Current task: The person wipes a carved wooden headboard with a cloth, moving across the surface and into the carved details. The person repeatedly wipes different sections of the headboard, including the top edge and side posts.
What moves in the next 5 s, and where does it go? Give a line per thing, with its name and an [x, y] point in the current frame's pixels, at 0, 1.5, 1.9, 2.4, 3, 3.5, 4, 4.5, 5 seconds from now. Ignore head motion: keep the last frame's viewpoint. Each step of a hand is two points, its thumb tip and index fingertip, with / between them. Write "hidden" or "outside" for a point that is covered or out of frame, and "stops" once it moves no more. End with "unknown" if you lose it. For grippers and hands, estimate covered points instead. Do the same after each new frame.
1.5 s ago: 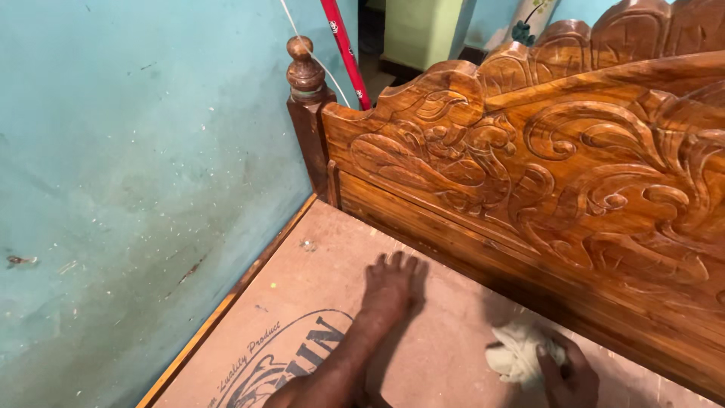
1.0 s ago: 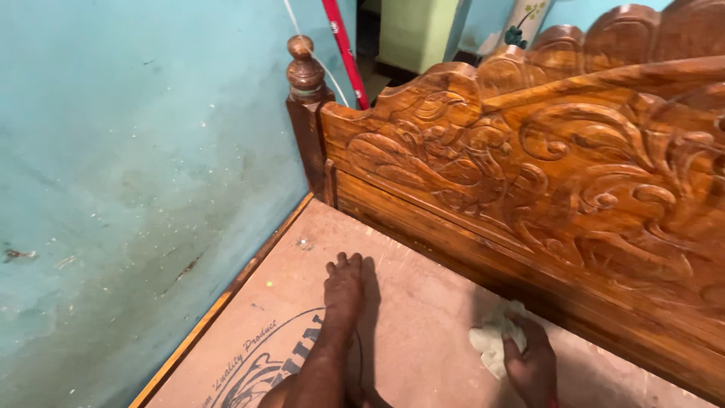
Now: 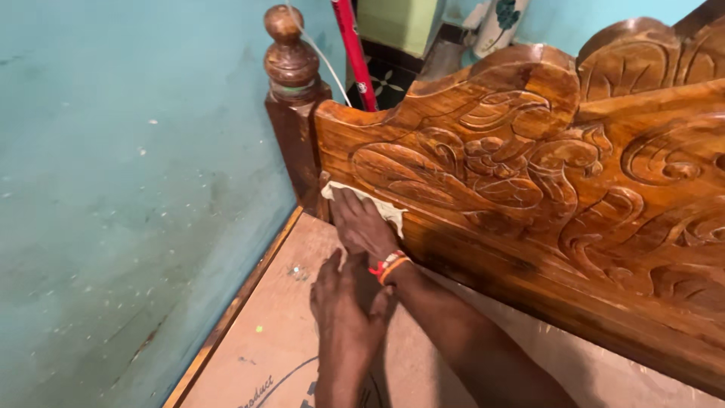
cream wiping cloth: [367, 204] [709, 362] outside [720, 368] outside [652, 360] outside outside outside
left hand: [389, 289]/[359, 249] [525, 379]/[538, 341] [675, 322]/outside outside outside outside outside outside outside
right hand: [353, 228]/[340, 195] [675, 368]/[662, 337] outside [686, 359]/[713, 356] outside [670, 371]/[663, 348] outside outside outside

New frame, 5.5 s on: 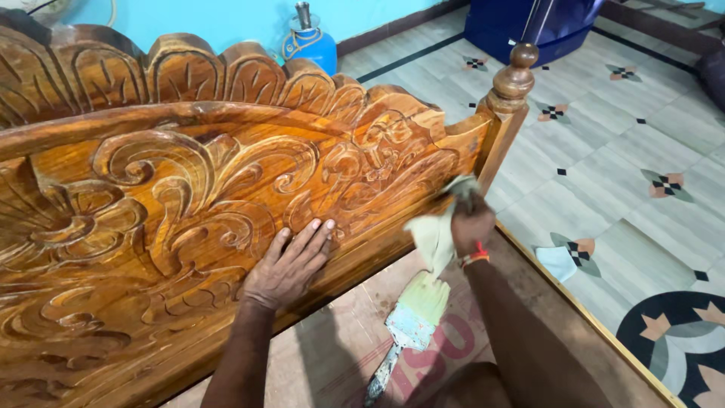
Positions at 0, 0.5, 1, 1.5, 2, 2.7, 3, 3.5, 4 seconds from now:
cream wiping cloth: [439, 227] [378, 270] [434, 218] [351, 282] [465, 204] [483, 156] [494, 128] [485, 137] [477, 185]
right hand: [445, 204]/[450, 192] [394, 259]/[384, 243] [430, 222]/[445, 209] [357, 269]/[362, 270] [457, 204]/[466, 193] [464, 188]/[467, 184] [487, 148]/[500, 126] [486, 149]/[495, 130] [497, 169]/[501, 159]

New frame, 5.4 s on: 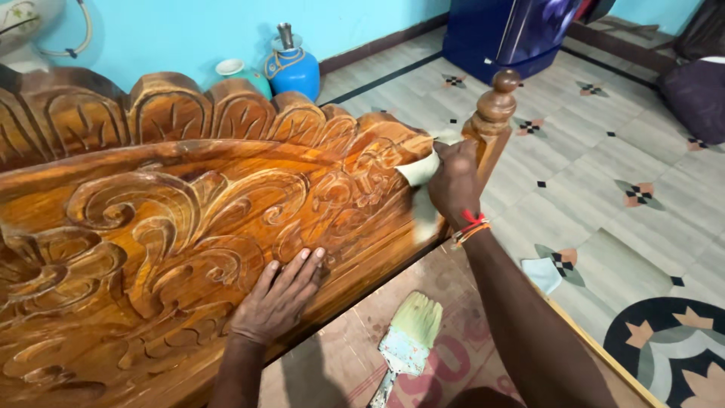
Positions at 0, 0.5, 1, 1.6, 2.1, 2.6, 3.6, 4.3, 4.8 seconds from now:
cream wiping cloth: [423, 181] [457, 154] [479, 142] [482, 172] [441, 220] [327, 305] [269, 394] outside outside
left hand: [309, 290]/[315, 265] [308, 292]/[315, 268] [307, 291]/[314, 268] [309, 290]/[317, 265] [308, 288]/[316, 263] [299, 313]/[303, 282] outside outside outside
right hand: [445, 161]/[436, 144] [473, 164]/[463, 133] [481, 160]/[475, 134] [453, 178]/[466, 169] [393, 220]/[413, 209] [331, 305]/[323, 283] [327, 315]/[296, 323] outside/[257, 373] [304, 348]/[301, 342]

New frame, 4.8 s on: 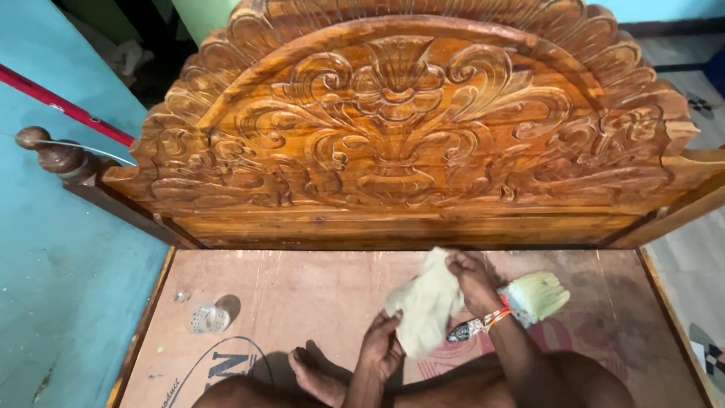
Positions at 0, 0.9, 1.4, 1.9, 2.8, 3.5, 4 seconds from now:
cream wiping cloth: [426, 304] [449, 289] [473, 295] [485, 84] [489, 39] [524, 22] [650, 69]
left hand: [399, 313]/[404, 304] [400, 233]/[401, 233] [437, 193]/[440, 191] [351, 26]/outside [360, 33]/outside [356, 34]/outside [348, 36]/outside
right hand: [444, 265]/[442, 260] [486, 312]/[477, 306] [507, 222]/[506, 205] [427, 124]/[424, 89] [428, 100]/[449, 41] [445, 90]/[463, 29] [559, 106]/[614, 55]

